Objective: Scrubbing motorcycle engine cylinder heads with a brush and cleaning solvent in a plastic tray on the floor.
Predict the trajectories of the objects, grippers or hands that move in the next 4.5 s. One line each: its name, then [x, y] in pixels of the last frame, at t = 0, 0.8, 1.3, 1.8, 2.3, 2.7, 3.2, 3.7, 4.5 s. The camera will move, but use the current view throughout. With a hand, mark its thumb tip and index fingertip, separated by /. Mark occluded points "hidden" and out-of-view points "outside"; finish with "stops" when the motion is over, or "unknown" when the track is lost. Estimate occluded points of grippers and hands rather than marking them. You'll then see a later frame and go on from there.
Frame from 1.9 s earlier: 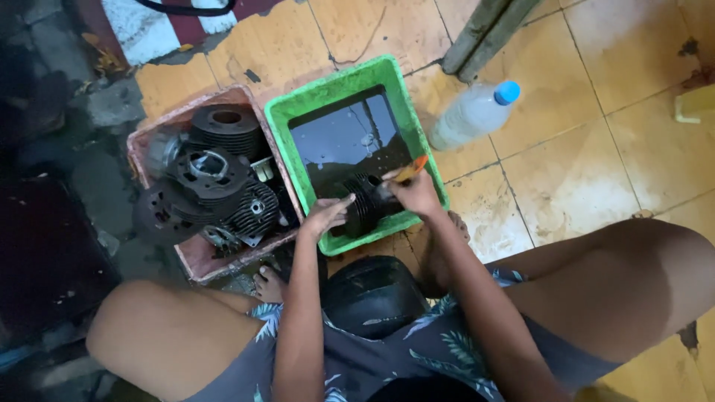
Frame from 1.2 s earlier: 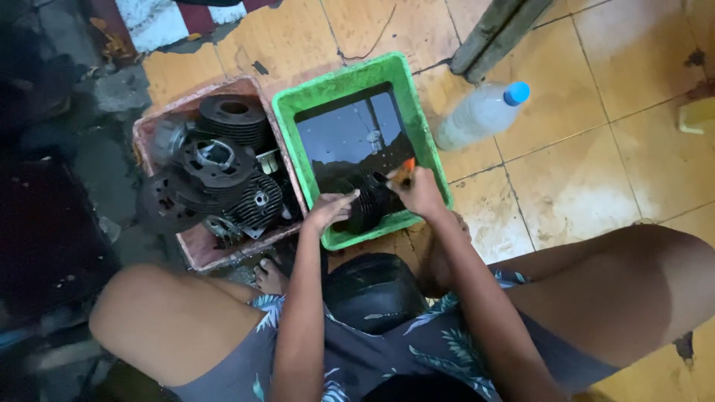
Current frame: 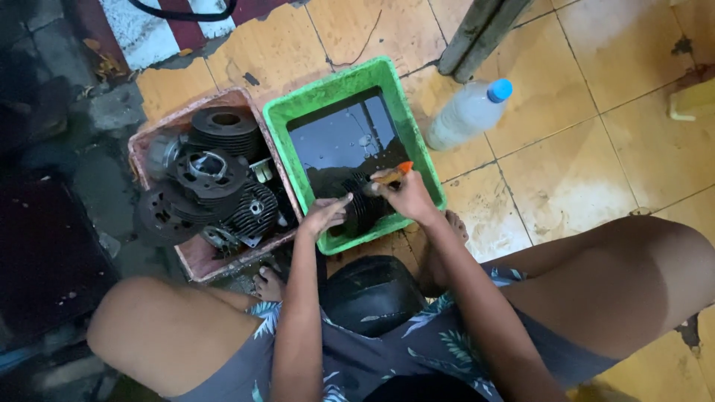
orange-handled paintbrush: [390, 176] [404, 178] [412, 176] [412, 172] [412, 173] [408, 178] [406, 177] [398, 177] [399, 177]
right hand: [377, 188]/[373, 177] [390, 182]/[388, 177] [399, 177]/[398, 173] [399, 174]/[399, 169] [396, 176]/[395, 173] [398, 176]/[402, 180] [392, 175]/[394, 177] [379, 180]/[379, 179] [381, 178]/[378, 173]

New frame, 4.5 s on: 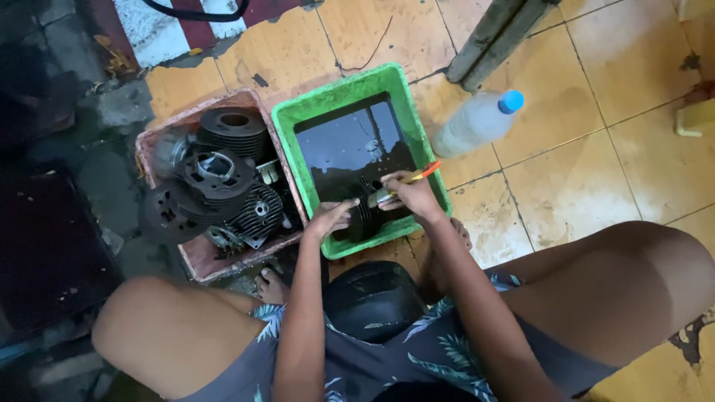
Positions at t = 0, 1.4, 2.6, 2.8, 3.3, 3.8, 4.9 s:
right hand: [387, 183]/[383, 179] [392, 188]/[397, 189] [388, 184]/[394, 192] [383, 182]/[391, 192] [384, 183]/[394, 194] [379, 183]/[388, 194] [372, 176]/[393, 183]

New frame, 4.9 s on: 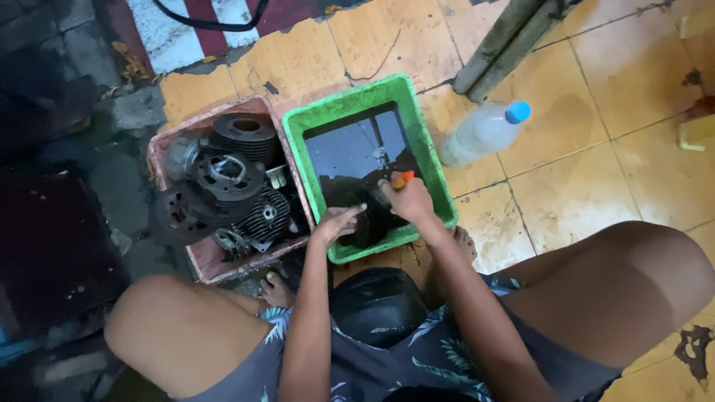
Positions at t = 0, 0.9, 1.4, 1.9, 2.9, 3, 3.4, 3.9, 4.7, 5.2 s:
orange-handled paintbrush: [398, 184] [406, 175] [402, 178] [402, 180] [401, 177] [407, 177] [407, 176] [407, 176] [407, 194] [410, 192]
right hand: [377, 183]/[398, 189] [397, 175]/[395, 179] [396, 176]/[399, 173] [392, 178]/[398, 187] [389, 175]/[397, 182] [401, 172]/[408, 180] [396, 171]/[401, 178] [396, 172]/[402, 180] [395, 190]/[402, 197] [404, 190]/[407, 190]

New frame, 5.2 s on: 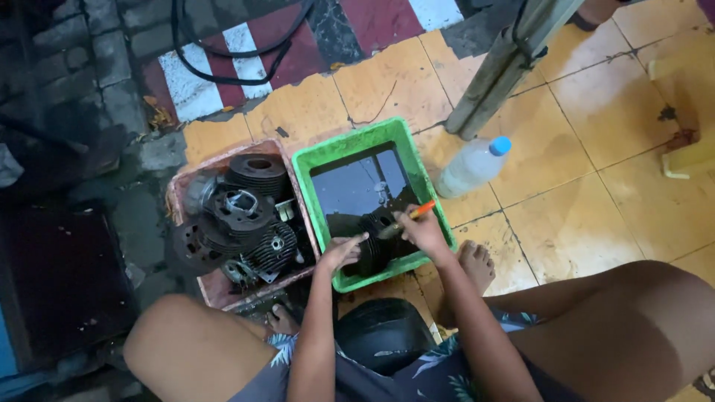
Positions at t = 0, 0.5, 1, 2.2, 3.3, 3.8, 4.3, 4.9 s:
right hand: [401, 217]/[404, 217] [391, 224]/[397, 229] [396, 224]/[402, 231] [400, 226]/[407, 234] [393, 219]/[400, 225] [395, 221]/[400, 226] [397, 218]/[406, 226] [401, 219]/[407, 227]

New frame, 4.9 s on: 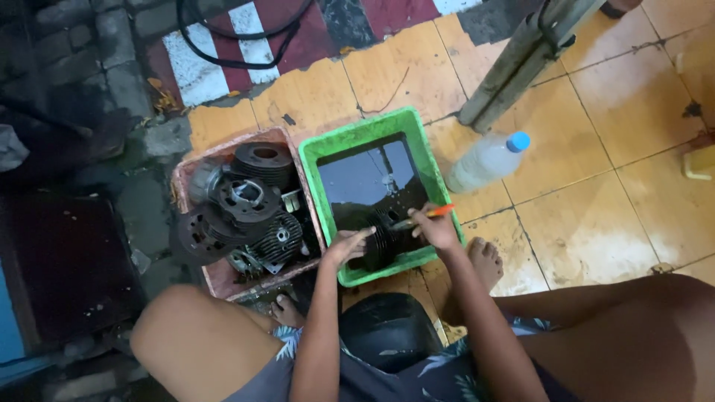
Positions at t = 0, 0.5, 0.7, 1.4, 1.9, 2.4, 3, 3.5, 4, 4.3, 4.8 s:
orange-handled paintbrush: [421, 218] [415, 220] [419, 219] [416, 217] [412, 218] [414, 217] [417, 217] [412, 220] [399, 236] [405, 234] [424, 220]
black finned engine cylinder: [384, 239] [383, 240] [383, 239] [382, 238] [380, 239] [380, 238] [380, 238] [380, 239] [379, 237] [380, 234] [368, 234]
left hand: [375, 228]/[361, 235] [374, 228]/[360, 234] [374, 228]/[360, 234] [372, 227]/[360, 234] [372, 227]/[360, 234] [371, 227]/[359, 234] [371, 225]/[358, 233] [369, 225]/[358, 234] [370, 217]/[361, 235] [385, 220]/[365, 235] [347, 213]/[345, 233]
right hand: [412, 214]/[417, 222] [406, 213]/[415, 222] [410, 215]/[419, 222] [409, 210]/[416, 219] [405, 215]/[413, 222] [407, 212]/[412, 219] [412, 211]/[416, 218] [401, 215]/[408, 222] [391, 239]/[390, 239] [397, 246]/[399, 249] [415, 218]/[408, 213]

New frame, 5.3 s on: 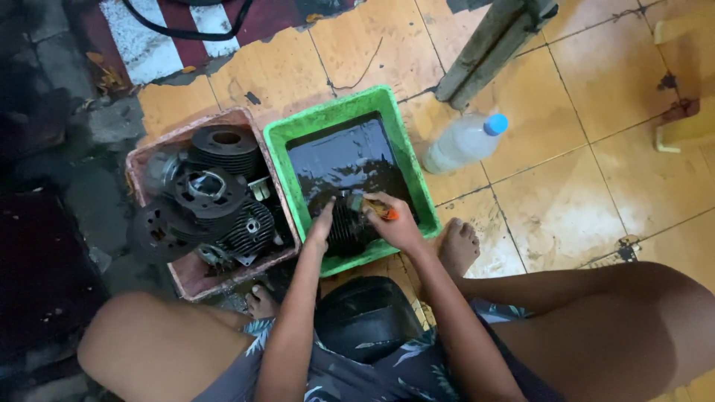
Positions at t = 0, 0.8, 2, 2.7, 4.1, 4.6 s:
orange-handled paintbrush: [374, 208] [378, 219] [377, 227] [381, 218] [379, 219] [392, 203]
right hand: [367, 213]/[362, 200] [370, 222]/[371, 218] [372, 232]/[367, 230] [375, 221]/[370, 228] [365, 227]/[379, 238] [390, 197]/[399, 208]

